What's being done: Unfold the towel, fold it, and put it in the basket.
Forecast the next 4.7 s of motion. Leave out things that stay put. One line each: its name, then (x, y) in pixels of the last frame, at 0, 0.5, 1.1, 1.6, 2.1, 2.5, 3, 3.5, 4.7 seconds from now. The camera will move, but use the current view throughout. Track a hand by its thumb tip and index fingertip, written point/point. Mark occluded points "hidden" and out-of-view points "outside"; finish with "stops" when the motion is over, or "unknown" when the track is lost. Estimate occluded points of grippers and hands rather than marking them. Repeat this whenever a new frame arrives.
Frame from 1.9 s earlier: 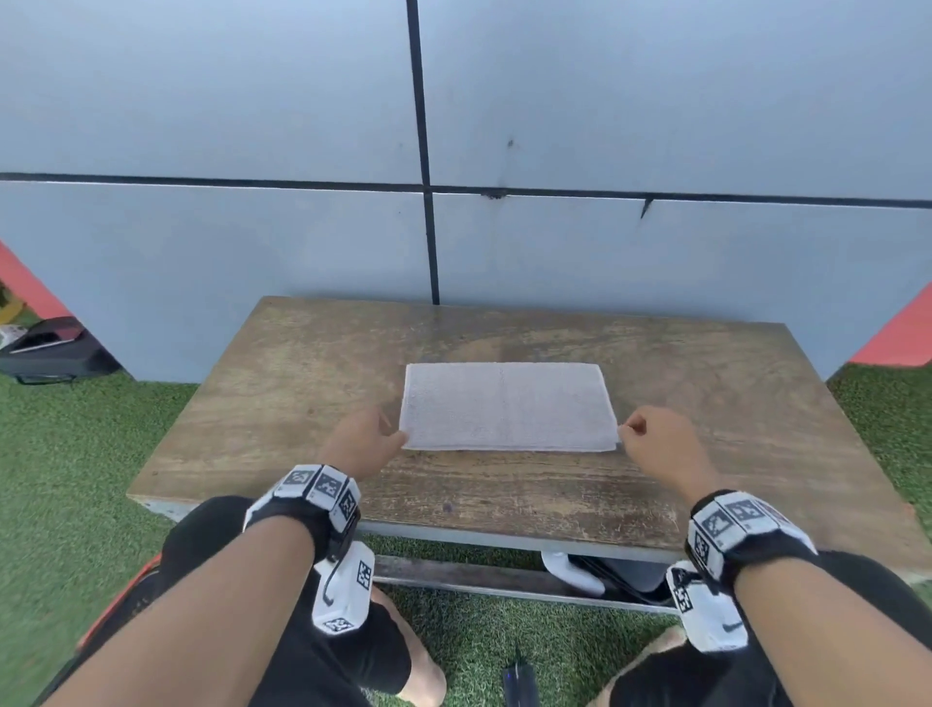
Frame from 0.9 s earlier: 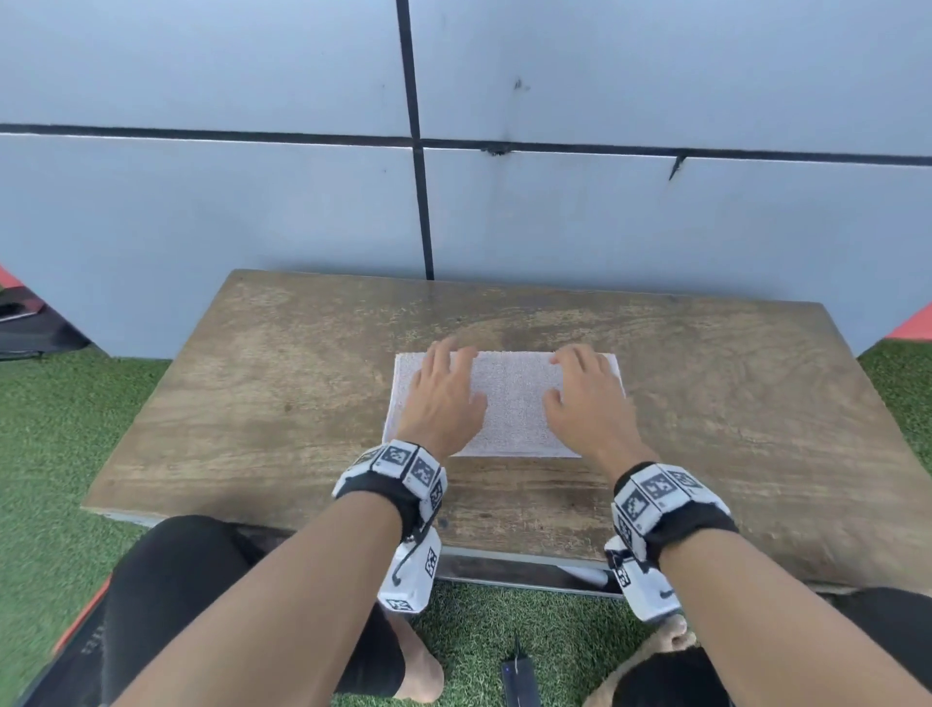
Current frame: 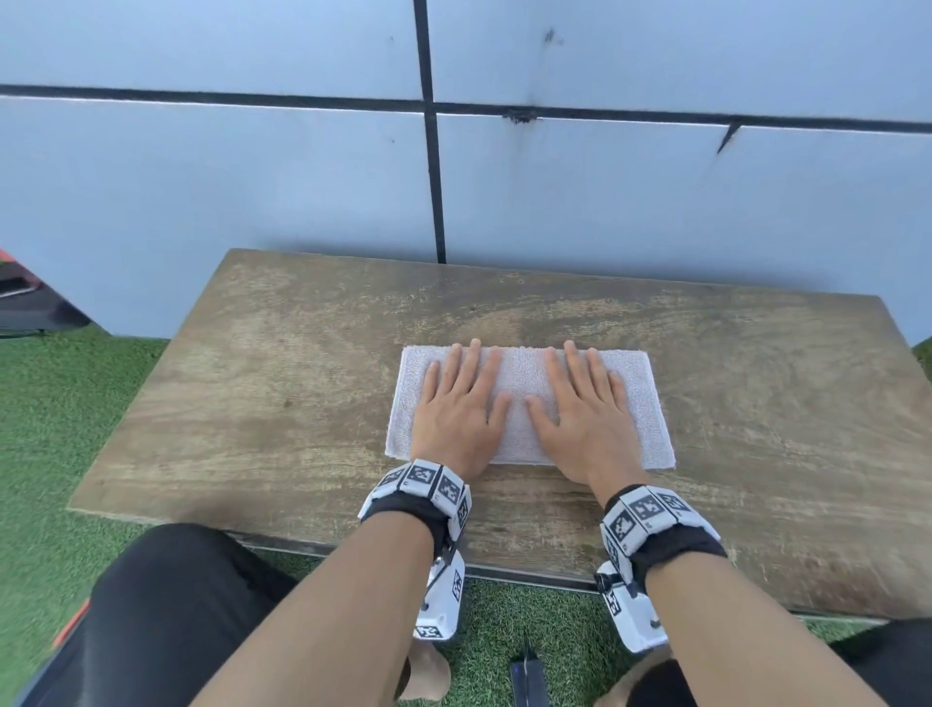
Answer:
white towel with checkered stripe: (529, 407) (526, 406) (528, 415) (523, 445) (524, 465) (526, 457) (523, 457) (514, 444) (513, 428)
left hand: (505, 392)/(493, 348) (453, 394)/(445, 352) (455, 423)/(427, 404) (438, 483)/(443, 440) (458, 540)/(486, 467) (486, 524)/(493, 489) (477, 453)/(461, 496) (471, 417)/(443, 461) (463, 383)/(457, 432)
right hand: (534, 396)/(554, 350) (565, 401)/(602, 356) (565, 435)/(573, 449) (588, 506)/(570, 430) (610, 536)/(563, 453) (602, 573)/(564, 469) (570, 497)/(560, 472) (559, 445)/(570, 463) (563, 397)/(574, 438)

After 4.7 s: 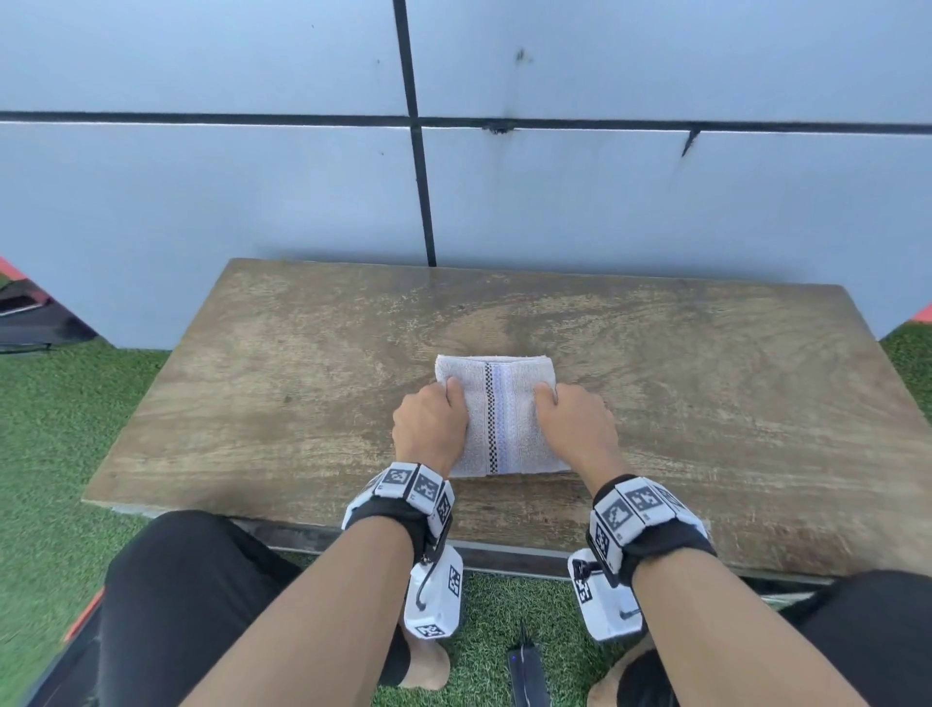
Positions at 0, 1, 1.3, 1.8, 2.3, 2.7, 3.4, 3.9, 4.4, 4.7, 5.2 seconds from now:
white towel with checkered stripe: (499, 414) (504, 413) (499, 434) (506, 433) stops
left hand: (452, 373)/(447, 419) (495, 420)/(490, 390) (476, 396)/(468, 373) (484, 421)/(480, 377) (472, 425)/(465, 379) (518, 438)/(505, 381) (543, 447)/(553, 448) (582, 480)/(575, 432) (562, 463)/(586, 442) (547, 464)/(549, 439) (521, 447)/(494, 388)
right hand: (545, 384)/(557, 422) (525, 412)/(518, 391) (518, 397)/(523, 408) (495, 418)/(494, 376) (514, 415)/(528, 371) (588, 406)/(582, 377) (559, 454)/(557, 424) (588, 447)/(564, 429) (562, 413)/(546, 387) (548, 432)/(545, 389) (502, 413)/(506, 374)

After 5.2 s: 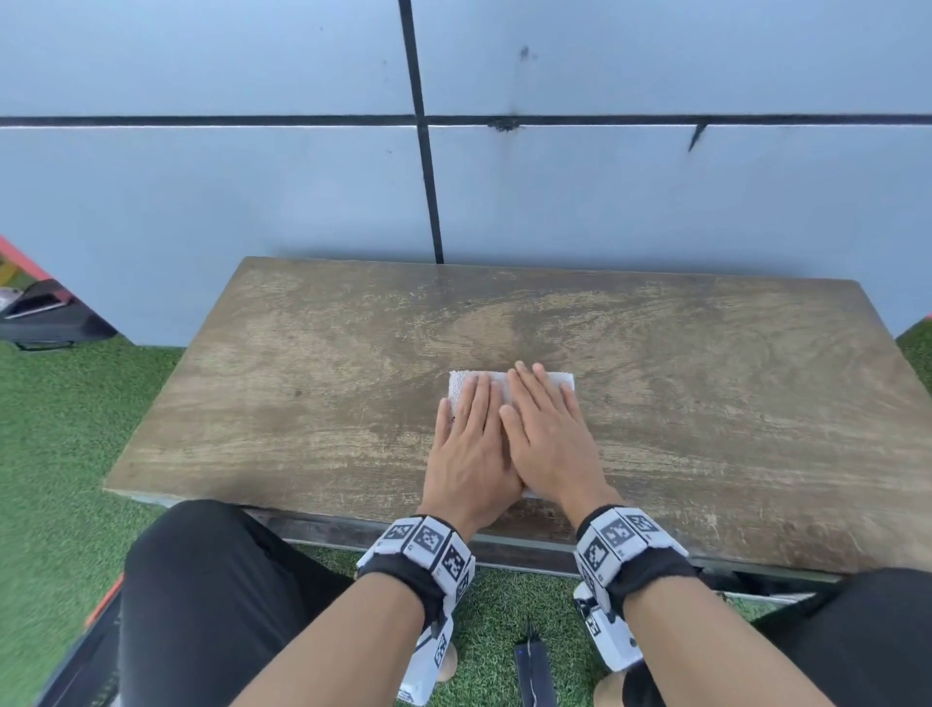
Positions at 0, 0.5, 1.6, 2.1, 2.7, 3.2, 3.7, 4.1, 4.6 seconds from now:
white towel with checkered stripe: (511, 430) (507, 433) (508, 422) (374, 431) outside outside outside outside outside
left hand: (525, 440)/(499, 382) (495, 428)/(482, 379) (491, 413)/(471, 397) (331, 419)/(310, 394) outside outside outside outside outside
right hand: (507, 407)/(511, 369) (513, 412)/(528, 368) (573, 408)/(564, 434) (421, 429)/(423, 409) outside outside outside outside outside

